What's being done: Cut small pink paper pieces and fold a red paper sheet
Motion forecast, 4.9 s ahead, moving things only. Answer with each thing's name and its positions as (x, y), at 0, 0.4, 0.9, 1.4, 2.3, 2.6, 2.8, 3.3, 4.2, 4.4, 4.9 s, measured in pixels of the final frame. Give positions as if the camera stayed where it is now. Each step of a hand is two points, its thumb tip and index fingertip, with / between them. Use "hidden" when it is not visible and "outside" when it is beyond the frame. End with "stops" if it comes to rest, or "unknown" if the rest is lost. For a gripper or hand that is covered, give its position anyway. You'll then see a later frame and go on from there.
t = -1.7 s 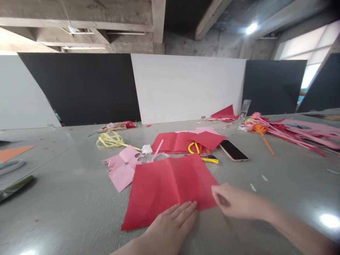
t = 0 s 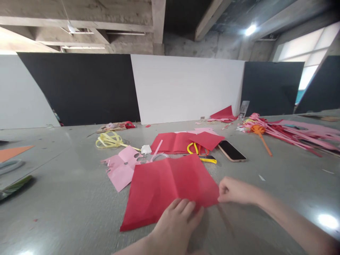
right hand: (222, 200)/(225, 204) (222, 200)/(225, 204) (215, 199)/(221, 200) (210, 202)/(214, 203) (209, 203)/(214, 203) (209, 203)/(214, 203) (209, 203)/(214, 203) (206, 187)/(212, 192) (216, 202)/(222, 193) (220, 201)/(225, 193) (224, 192)/(228, 189)

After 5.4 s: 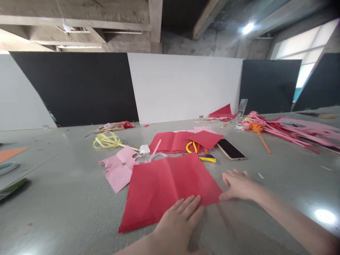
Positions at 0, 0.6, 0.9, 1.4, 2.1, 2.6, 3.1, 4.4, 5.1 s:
right hand: (221, 197)/(229, 186) (223, 183)/(228, 182) (211, 203)/(208, 204) (213, 203)/(211, 202) stops

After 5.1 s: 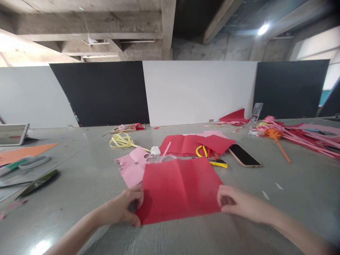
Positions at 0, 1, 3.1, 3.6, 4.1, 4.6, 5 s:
large red paper sheet: (183, 189) (185, 186) (193, 204) (214, 209) (209, 211) (206, 214) (208, 214)
left hand: (142, 224)/(136, 209) (144, 206)/(156, 212) (140, 203)/(147, 203) (175, 217)/(182, 200) (176, 239)/(189, 216) (171, 238)/(175, 200) (168, 240)/(178, 203)
right hand: (225, 209)/(224, 209) (229, 215)/(222, 211) unknown

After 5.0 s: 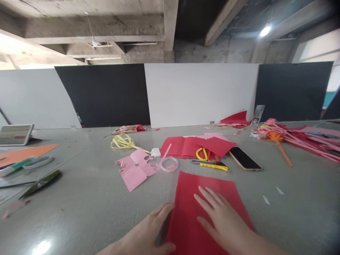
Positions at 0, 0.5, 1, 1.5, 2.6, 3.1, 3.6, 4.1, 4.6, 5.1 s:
large red paper sheet: (207, 218) (191, 229) (174, 227) (176, 228) (177, 227) (182, 230) (185, 228) (191, 220) (195, 219) (202, 220)
left hand: (167, 244)/(177, 206) (161, 209)/(172, 205) (163, 197)/(175, 200) (169, 194)/(182, 197) (175, 200)/(180, 195) (183, 204)/(184, 208) (184, 202)/(183, 204) (168, 191)/(164, 193) (165, 191)/(161, 192) (165, 193)/(161, 193)
right hand: (199, 217)/(194, 195) (202, 227)/(199, 203) (209, 210)/(201, 200) (214, 194)/(211, 198) (215, 201)/(216, 200) (212, 199)/(214, 197) (212, 192)/(212, 193) (220, 178)/(221, 179) (222, 175)/(222, 177) (223, 176)/(224, 177)

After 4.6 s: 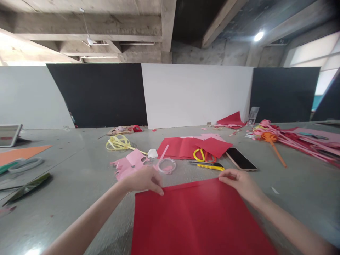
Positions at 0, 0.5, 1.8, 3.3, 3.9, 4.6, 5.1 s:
large red paper sheet: (192, 222) (199, 222) (205, 221) (206, 223) (206, 225) (205, 227) (203, 217)
left hand: (162, 194)/(158, 194) (162, 196)/(158, 195) (168, 196)/(162, 197) (170, 192)/(164, 197) (174, 197)/(172, 203) (173, 199)/(169, 206) (170, 187)/(164, 195)
right hand: (219, 177)/(219, 178) (221, 177)/(221, 178) (184, 191)/(185, 196) (184, 194)/(184, 198) (183, 197)/(179, 202) (180, 199)/(179, 204) (197, 182)/(197, 188)

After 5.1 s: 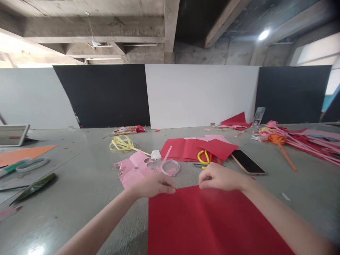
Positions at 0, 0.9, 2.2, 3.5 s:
large red paper sheet: (210, 224) (203, 226) (214, 225) (191, 211)
left hand: (174, 191)/(168, 198) (174, 189)/(173, 196) (163, 202)/(156, 198) (149, 168)/(144, 173)
right hand: (202, 185)/(203, 192) (201, 186)/(201, 194) (217, 193)/(215, 195) (237, 178)/(244, 182)

